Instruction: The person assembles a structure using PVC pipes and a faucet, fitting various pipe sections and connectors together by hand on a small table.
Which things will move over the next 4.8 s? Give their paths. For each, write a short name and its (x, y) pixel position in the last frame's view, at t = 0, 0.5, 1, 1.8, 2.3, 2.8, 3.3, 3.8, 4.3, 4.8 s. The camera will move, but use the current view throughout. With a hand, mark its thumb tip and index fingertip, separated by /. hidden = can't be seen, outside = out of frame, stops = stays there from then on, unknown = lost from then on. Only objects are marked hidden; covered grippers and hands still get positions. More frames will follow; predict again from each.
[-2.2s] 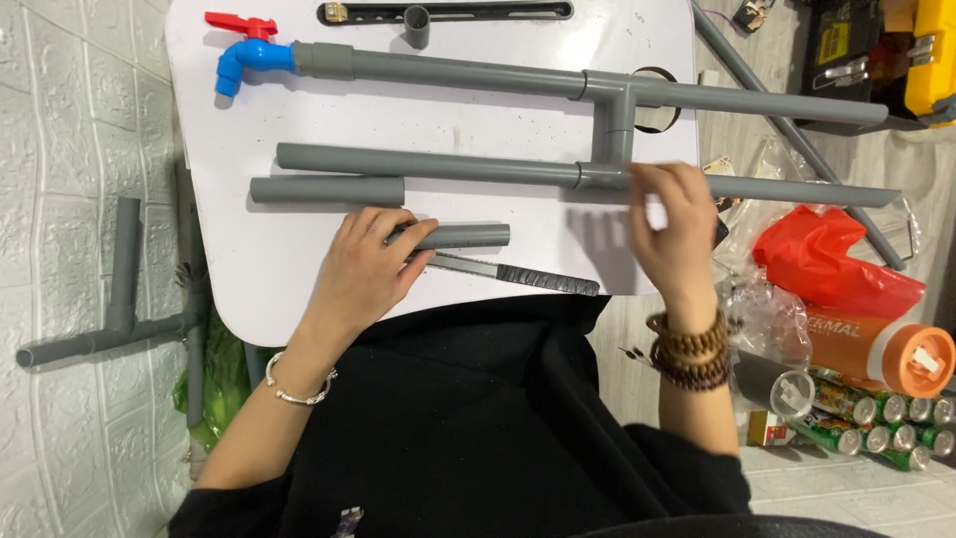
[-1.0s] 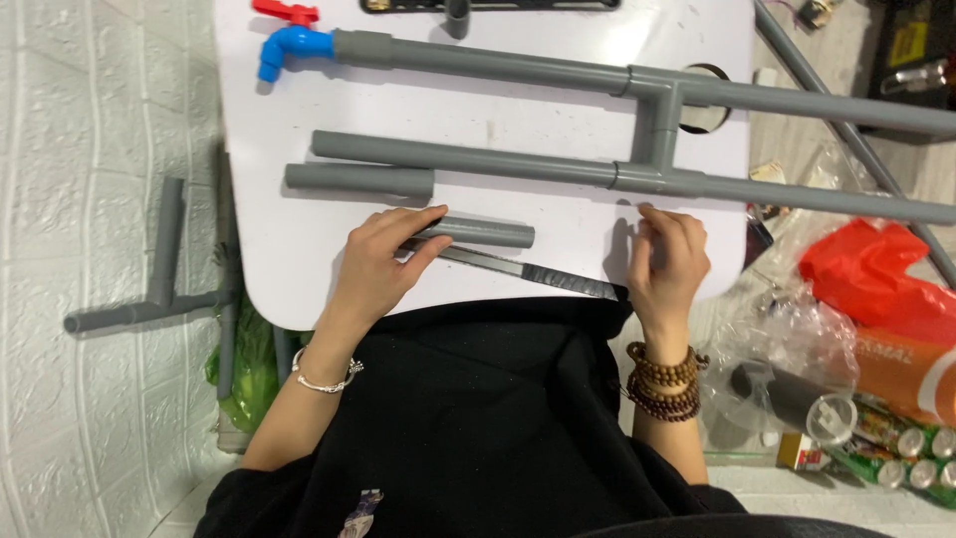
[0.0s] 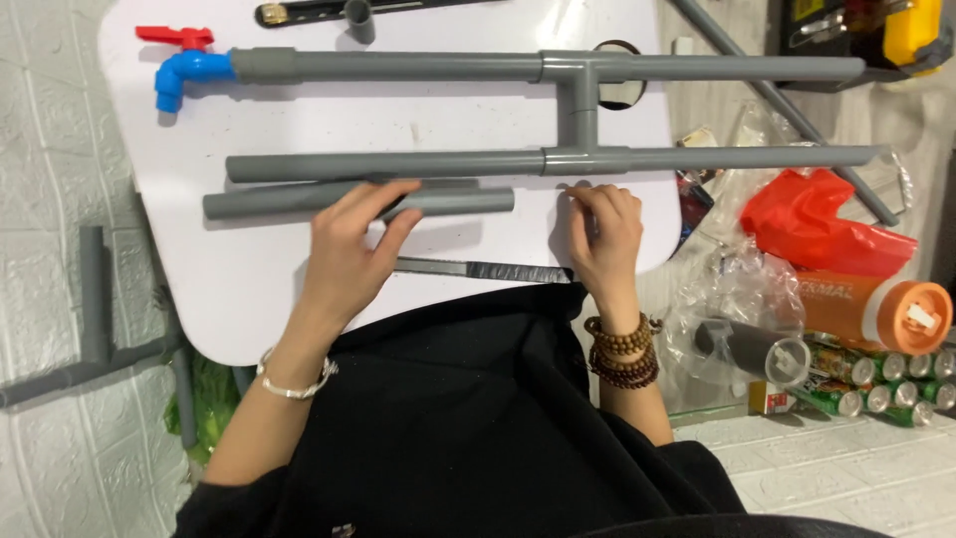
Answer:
gray PVC pipe frame with blue faucet: (541, 66) (545, 66) (536, 51) (634, 34) (590, 59) (559, 49) (541, 50) (543, 35) (520, 39) (518, 37)
long straight gray pipe: (384, 164) (384, 164) (338, 120) (277, 129) (278, 172) (272, 182) stops
short gray pipe with slanted tip: (451, 200) (488, 220) (488, 220) (488, 220) (488, 220) (492, 165) (475, 167) (465, 163) (445, 172) (440, 175)
long gray pipe with slanted tip: (754, 157) (769, 157) (783, 161) (821, 205) (783, 208) (776, 186) (780, 181) (766, 173) (756, 175) (752, 173)
left hand: (418, 211)/(421, 186) (467, 189)/(454, 163) (447, 101)/(445, 123) (392, 156)/(370, 125) (468, 244)/(465, 209) (463, 173)/(459, 153) (435, 140)/(447, 162) (469, 197)/(474, 158) (473, 170)/(487, 149) (483, 169)/(488, 151)
right hand: (578, 203)/(568, 193) (599, 181)/(607, 132) (612, 160)/(625, 138) (682, 144)/(695, 171) (641, 173)/(649, 171) (619, 160)/(625, 165) (604, 147)/(612, 165) (607, 138)/(610, 155) (588, 136)/(591, 155) (589, 135)/(588, 151)

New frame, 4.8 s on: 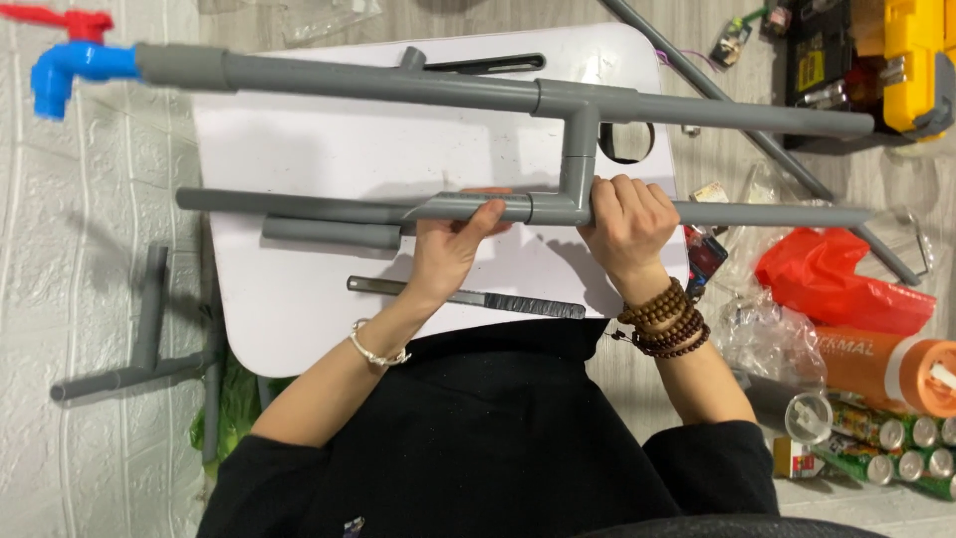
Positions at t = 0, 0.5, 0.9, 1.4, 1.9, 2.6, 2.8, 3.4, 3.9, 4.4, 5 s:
gray PVC pipe frame with blue faucet: (538, 97) (596, 95) (587, 106) (587, 18) (631, 27) (473, 73) (472, 85) (438, 109) (414, 137) (423, 141) (430, 151)
long straight gray pipe: (321, 208) (321, 208) (321, 208) (321, 208) (319, 212) (305, 238) stops
short gray pipe with slanted tip: (466, 208) (455, 188) (417, 172) (396, 112) (492, 102) (391, 164) (396, 173) (381, 200) (353, 216) (351, 212) (368, 239)
short gray pipe with socket end: (332, 233) (332, 233) (332, 233) (332, 233) (332, 233) (332, 235) (328, 244) (369, 267) (420, 280) stops
long gray pipe with slanted tip: (747, 215) (707, 302) (692, 324) (665, 314) (632, 280) (590, 236) (557, 249) (580, 229) (578, 230) (612, 219) (591, 212)
left hand: (503, 204)/(509, 189) (496, 195)/(507, 191) (415, 110)/(414, 173) (352, 67)/(398, 65) (211, 190)/(220, 196) (350, 253)/(348, 229) (351, 261)/(346, 239) (397, 280)/(400, 261) (456, 262)/(456, 232) (493, 251)/(482, 214) (499, 242)/(487, 236)
right hand: (599, 179)/(598, 193) (555, 245)/(590, 219) (526, 240)/(544, 228) (522, 197)/(540, 186) (565, 193)/(585, 190) (491, 229)/(509, 215) (494, 228)/(518, 221) (486, 233)/(508, 216) (515, 252)/(515, 213) (531, 259)/(539, 241) (536, 279)/(545, 263)

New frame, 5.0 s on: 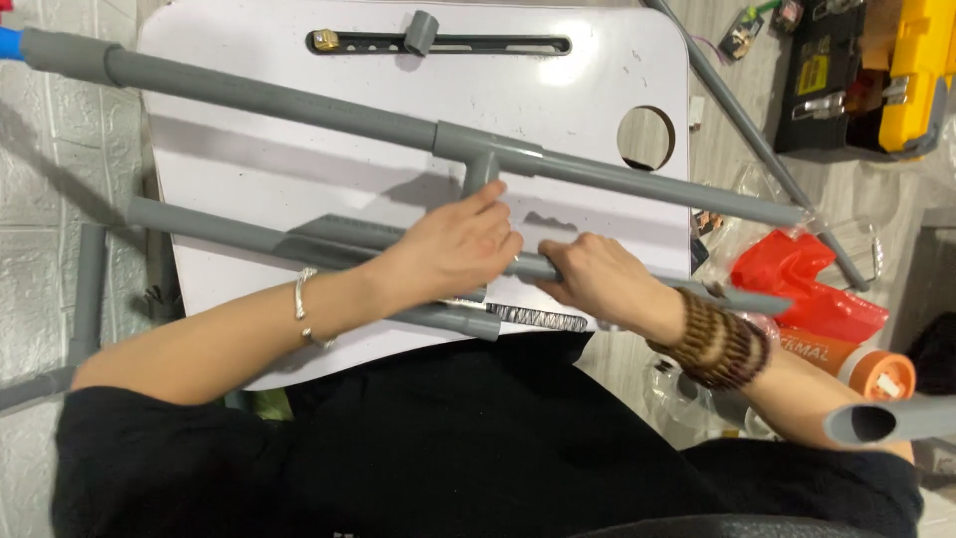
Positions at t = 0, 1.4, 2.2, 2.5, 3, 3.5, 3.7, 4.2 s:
gray PVC pipe frame with blue faucet: (436, 138) (454, 77) (494, 126) (490, 127) (452, 103) (443, 118) (446, 120) (449, 98)
short gray pipe with slanted tip: (358, 233) (348, 228) (395, 225) (391, 218) (355, 202) (373, 203) (373, 205) hidden
short gray pipe with socket end: (433, 317) hidden hidden hidden hidden hidden hidden (409, 375)
long gray pipe with slanted tip: (672, 287) (620, 262) (732, 262) stops
left hand: (509, 249)/(496, 242) (551, 235)/(536, 226) (572, 234)/(561, 252) (563, 248)/(547, 254) (521, 233)/(524, 225) (501, 238)/(506, 212) (523, 260)/(514, 208) (487, 223)/(485, 168)
right hand: (543, 290)/(552, 271) (624, 278)/(646, 268) (481, 401)/(472, 390) (355, 414)/(348, 400) (390, 352)/(383, 341) (428, 264)/(421, 251) (428, 213)/(421, 198) (454, 381)/(448, 364)

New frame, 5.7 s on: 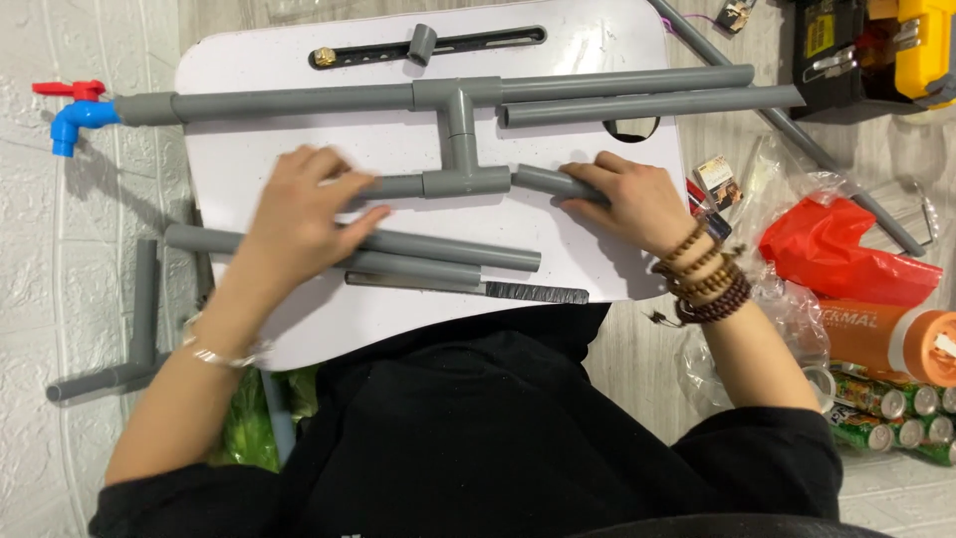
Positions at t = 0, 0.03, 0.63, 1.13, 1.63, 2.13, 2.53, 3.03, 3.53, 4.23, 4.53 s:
gray PVC pipe frame with blue faucet: (414, 96) (414, 96) (415, 97) (415, 93) (409, 96) (413, 90) (413, 90) (413, 90) (412, 89) (420, 82) (416, 76)
short gray pipe with socket end: (568, 185) (566, 186) (553, 187) (536, 182) (557, 185) (563, 166) (563, 166) (563, 166) (574, 166) (578, 161) (580, 159)
long gray pipe with slanted tip: (654, 106) (654, 106) (654, 106) (654, 106) (670, 108) (706, 113) (805, 131) (777, 186) (795, 176) (773, 160) (770, 154)
left hand: (383, 217)/(377, 185) (397, 213)/(391, 175) (438, 211)/(420, 179) (446, 214)/(424, 180) (444, 213)/(416, 182) (542, 205)/(548, 123) (514, 229)/(545, 188) (475, 198)/(487, 174) (533, 201)/(546, 167) stops
right hand: (563, 207)/(564, 171) (559, 208)/(559, 170) (539, 200)/(544, 175) (522, 202)/(544, 180) (574, 165)/(581, 123) (590, 174)/(592, 140) (579, 216)/(581, 179) (674, 203)/(676, 188) (658, 210)/(675, 190) (653, 213)/(666, 199) (657, 217)/(665, 198)

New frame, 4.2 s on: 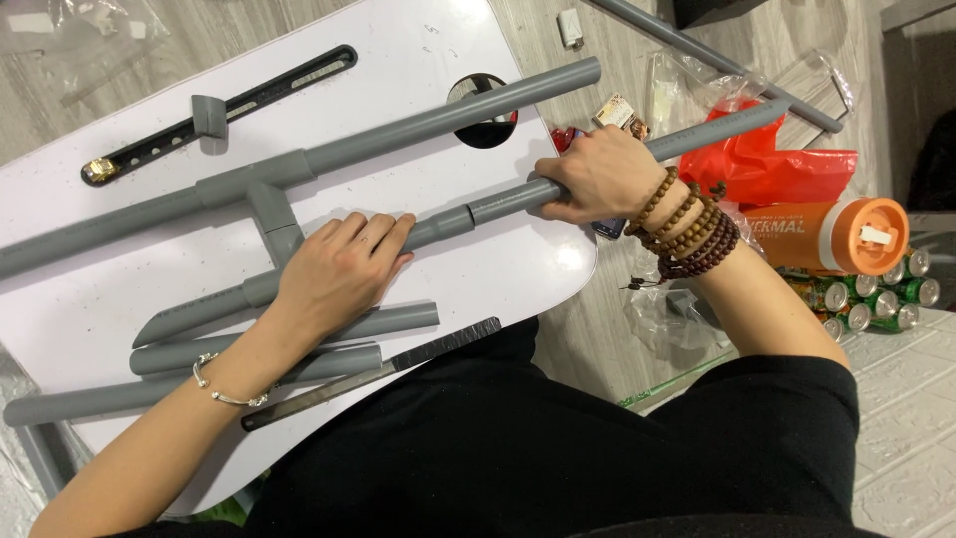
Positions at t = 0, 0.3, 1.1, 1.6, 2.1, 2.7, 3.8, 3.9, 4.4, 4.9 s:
gray PVC pipe frame with blue faucet: (200, 194) (186, 196) (198, 201) (231, 197) (238, 190) (255, 185) (266, 180) (265, 180) (242, 186) (240, 189)
short gray pipe with slanted tip: (191, 315) (189, 315) (183, 324) (230, 315) (242, 304) (260, 297) (254, 298) (252, 299) (246, 300) (244, 301)
short gray pipe with socket end: (411, 236) (408, 241) (407, 247) (433, 226) (428, 215) (443, 207) (425, 215) (425, 215) (421, 217) (418, 219)
long gray pipe with slanted tip: (630, 158) (628, 156) (629, 169) (627, 147) (589, 142) (579, 143) (558, 155) stops
left hand: (407, 252)/(408, 219) (408, 254)/(409, 220) (448, 247)/(448, 208) (475, 232)/(448, 197) (474, 215)/(446, 177) stops
right hand: (546, 210)/(558, 189) (550, 216)/(555, 190) (532, 225)/(541, 191) (522, 194)/(557, 174) (532, 159)/(549, 148) (632, 202)/(639, 182) (615, 221)/(634, 210) stops

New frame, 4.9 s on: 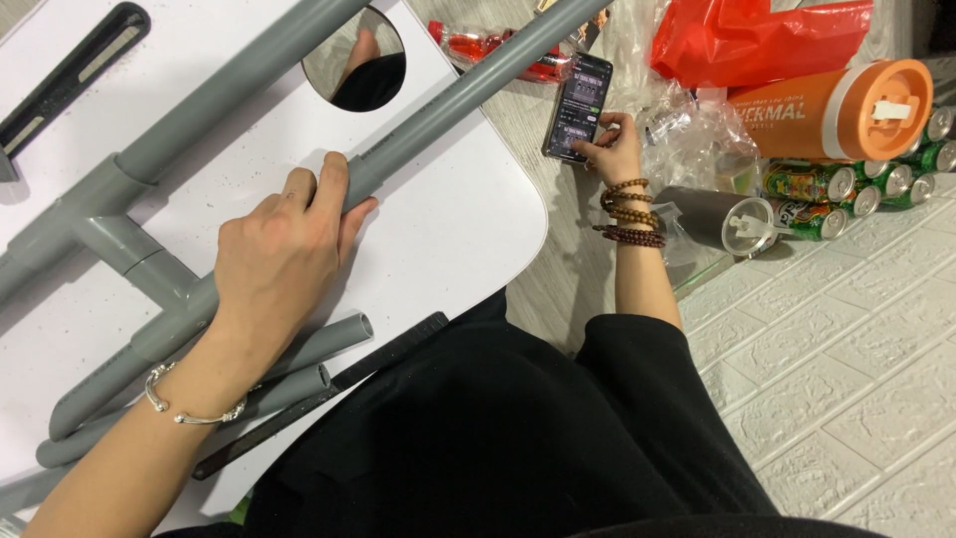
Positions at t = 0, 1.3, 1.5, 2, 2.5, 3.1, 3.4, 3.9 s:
short gray pipe with slanted tip: (94, 390) (93, 403) (93, 384) (98, 386) (105, 374) (96, 381) (104, 385) (104, 385)
short gray pipe with socket end: (299, 227) (307, 241) (315, 235) (313, 236) (312, 235) (309, 234) (321, 236) (326, 233)
long gray pipe with slanted tip: (490, 78) (537, 67) (557, 75) (561, 67) (561, 65) (558, 65) (571, 64) (571, 64)
left hand: (374, 195)/(323, 167) (383, 211)/(335, 175) (385, 209)/(354, 174) (386, 211)/(349, 177) (381, 218)/(347, 169) (387, 221)/(346, 167) (350, 240)/(353, 228) (436, 444)/(397, 463)
right hand: (575, 146)/(601, 123) (579, 147)/(599, 125) (575, 141)/(599, 123) (577, 141)/(599, 125) (585, 137)/(600, 123) (608, 121)/(614, 86) (595, 114)/(602, 78) (592, 120)/(621, 81)

